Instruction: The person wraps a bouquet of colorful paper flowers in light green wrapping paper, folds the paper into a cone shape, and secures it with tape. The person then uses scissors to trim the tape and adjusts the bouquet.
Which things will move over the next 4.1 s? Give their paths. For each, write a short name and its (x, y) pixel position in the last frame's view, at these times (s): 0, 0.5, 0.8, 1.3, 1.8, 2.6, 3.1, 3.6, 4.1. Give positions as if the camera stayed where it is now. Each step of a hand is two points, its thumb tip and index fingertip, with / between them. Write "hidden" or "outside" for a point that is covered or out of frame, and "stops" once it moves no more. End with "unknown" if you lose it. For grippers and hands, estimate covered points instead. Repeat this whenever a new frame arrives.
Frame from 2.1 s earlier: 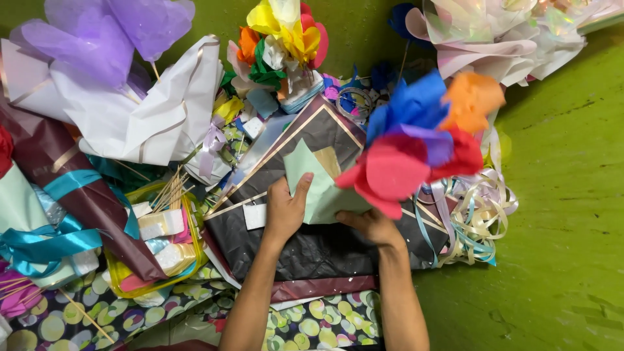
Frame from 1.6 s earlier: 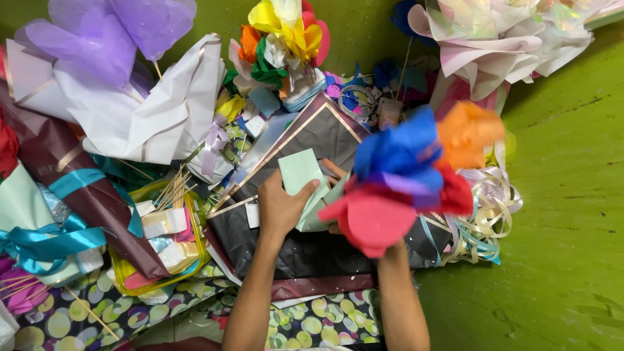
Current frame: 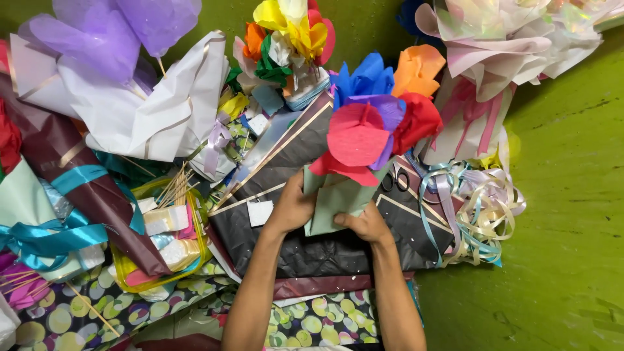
paper flower bouquet in light green wrap: (363, 146) (323, 132) (327, 134) (324, 140) (320, 133) (305, 133) (293, 128) (303, 127) (316, 128)
left hand: (342, 190)/(343, 174) (338, 185)/(326, 159) (336, 190)/(315, 153) (335, 186)/(311, 150) (322, 175)/(312, 183) (312, 185)/(304, 170) (302, 180)/(297, 166) (312, 184)/(305, 163) (319, 189)/(304, 165)
right hand: (333, 221)/(334, 192) (317, 208)/(326, 191) (314, 210)/(323, 182) (310, 218)/(321, 208) (321, 196)/(336, 177) (317, 210)/(351, 182) (344, 200)/(346, 196) (344, 199)/(346, 199) (345, 201)/(342, 201)

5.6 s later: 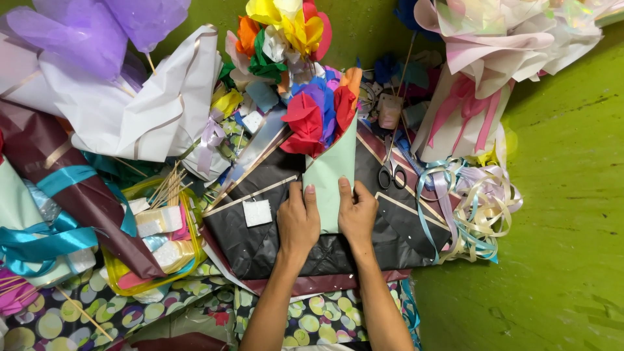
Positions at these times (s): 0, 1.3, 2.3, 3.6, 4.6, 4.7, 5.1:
paper flower bouquet in light green wrap: (326, 146) (323, 153) (325, 153) (328, 155) (328, 156) (328, 156) (334, 158)
roll of clear tape: hidden (358, 91) (366, 177) (364, 190) stops
left hand: (308, 186)/(308, 189) (368, 193)/(363, 197) (354, 184)/(358, 198) (359, 196)/(352, 214) (349, 194)/(352, 207) (348, 196)/(353, 209) (345, 201)/(355, 208)
right hand: (345, 180)/(344, 199) (354, 116)/(350, 105) (385, 171)/(379, 161) (359, 176)/(367, 198) (384, 168)/(377, 168) (376, 171)/(379, 172) (382, 168)/(385, 173)

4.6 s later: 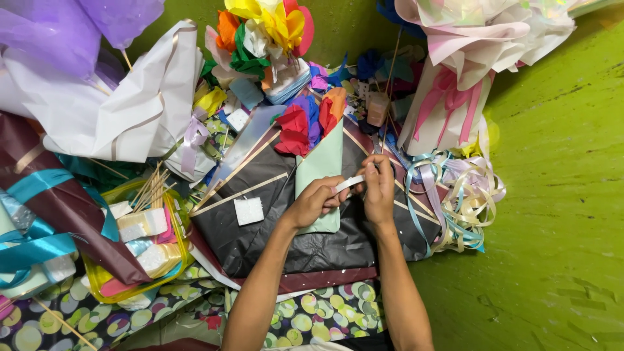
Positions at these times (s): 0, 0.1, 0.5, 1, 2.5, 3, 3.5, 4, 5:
left hand: (338, 190)/(342, 203) (337, 192)/(343, 205) (334, 198)/(345, 204) (334, 199)/(348, 200) (339, 198)/(341, 209) (337, 201)/(343, 209) (340, 199)/(343, 211) (334, 203)/(347, 208) (338, 193)/(345, 206)
right hand: (372, 164)/(365, 163) (364, 167)/(368, 168) (371, 163)/(373, 169) (370, 162)/(375, 169) (345, 179)/(361, 199) (349, 176)/(362, 196) (346, 182)/(361, 200) (350, 177)/(363, 196) (340, 176)/(361, 198)

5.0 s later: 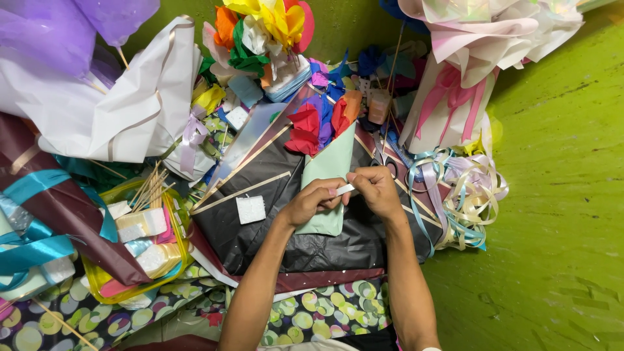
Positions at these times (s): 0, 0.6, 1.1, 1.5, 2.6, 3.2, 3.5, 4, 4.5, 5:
roll of clear tape: (350, 189) (351, 190) (350, 192) (349, 201) (351, 204) (353, 204) (352, 204) (354, 205) (371, 183) (375, 187)
left hand: (339, 192)/(346, 206) (342, 193)/(346, 206) (336, 182)/(340, 194) (350, 195)/(347, 206) (353, 196)/(347, 208) (353, 196)/(347, 208) (353, 196)/(347, 208) (354, 196)/(348, 207) (360, 194)/(360, 174) (357, 182)/(359, 182)
right hand: (341, 175)/(363, 198) (341, 176)/(363, 198) (357, 181)/(360, 203) (355, 199)/(358, 217) (358, 207)/(359, 219) (364, 214)/(360, 223) (360, 209)/(359, 221) (362, 217)/(360, 221) (366, 202)/(356, 189) (354, 207)/(351, 187)

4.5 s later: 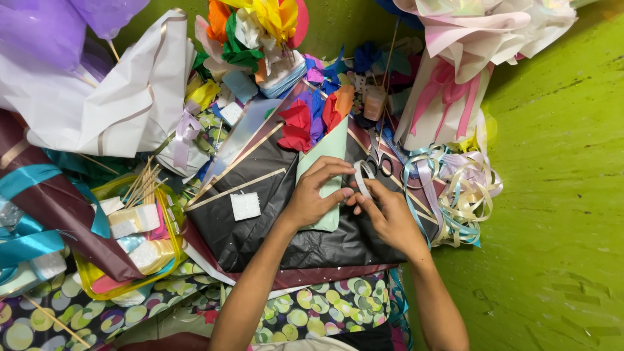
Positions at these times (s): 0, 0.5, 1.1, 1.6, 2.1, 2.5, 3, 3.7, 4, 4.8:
roll of clear tape: (365, 179) (371, 182) (374, 182) (376, 190) (388, 181) (382, 184) (367, 192) (394, 190) (397, 200) (375, 198)
black-handled scissors: (377, 156) (377, 156) (377, 156) (377, 156) (377, 156) (377, 156) (377, 156) (377, 156) (377, 156) (399, 163)
left hand: (353, 190)/(354, 170) (351, 179)/(353, 179) (356, 186)/(361, 180) (356, 189)/(355, 190) (351, 186)/(351, 192) (360, 189)/(365, 174) (349, 180)/(349, 181) (347, 180)/(349, 183) (357, 190)/(356, 192) (349, 186)/(347, 189)
right hand: (359, 199)/(349, 185) (348, 203)/(344, 183) (356, 205)/(350, 179) (360, 213)/(349, 192) (371, 194)/(367, 176) (365, 202)/(356, 180) (363, 217)/(358, 211) (374, 208)/(378, 208) (380, 206)/(386, 202) (403, 174)/(411, 168)

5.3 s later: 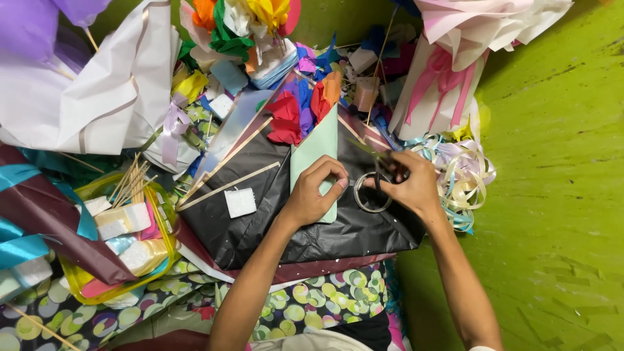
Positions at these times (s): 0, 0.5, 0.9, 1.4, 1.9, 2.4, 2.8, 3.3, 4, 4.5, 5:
paper flower bouquet in light green wrap: (311, 141) (311, 141) (311, 141) (311, 141) (311, 141) (311, 141) (311, 141) (311, 141) (311, 141) (306, 135) (299, 133)
roll of clear tape: (372, 192) (372, 192) (388, 182) stops
black-handled scissors: (380, 161) (373, 166) (392, 162) (426, 158) (392, 165) (397, 160) (396, 144) (393, 153) (402, 151) stops
small piece of clear tape: hidden hidden hidden hidden hidden hidden (345, 176) (347, 174) (334, 172) (342, 173) (327, 172)
left hand: (345, 179)/(344, 182) (343, 177)/(342, 180) (340, 173)/(341, 176) (342, 172)/(342, 173) (336, 169)/(338, 172) (334, 167)/(336, 171) (333, 166)/(334, 169) (318, 160)/(321, 161) (313, 158)/(316, 158) (339, 167)/(335, 169) (315, 162)/(315, 167)
right hand: (379, 181)/(385, 159) (383, 179)/(380, 163) (400, 175)/(400, 161) (439, 173)/(436, 152) (425, 156)/(422, 151) (426, 143)/(422, 148) (413, 154)/(412, 147) (416, 164)/(419, 152) (343, 178)/(341, 156) (346, 182)/(347, 182) (342, 169)/(341, 174)

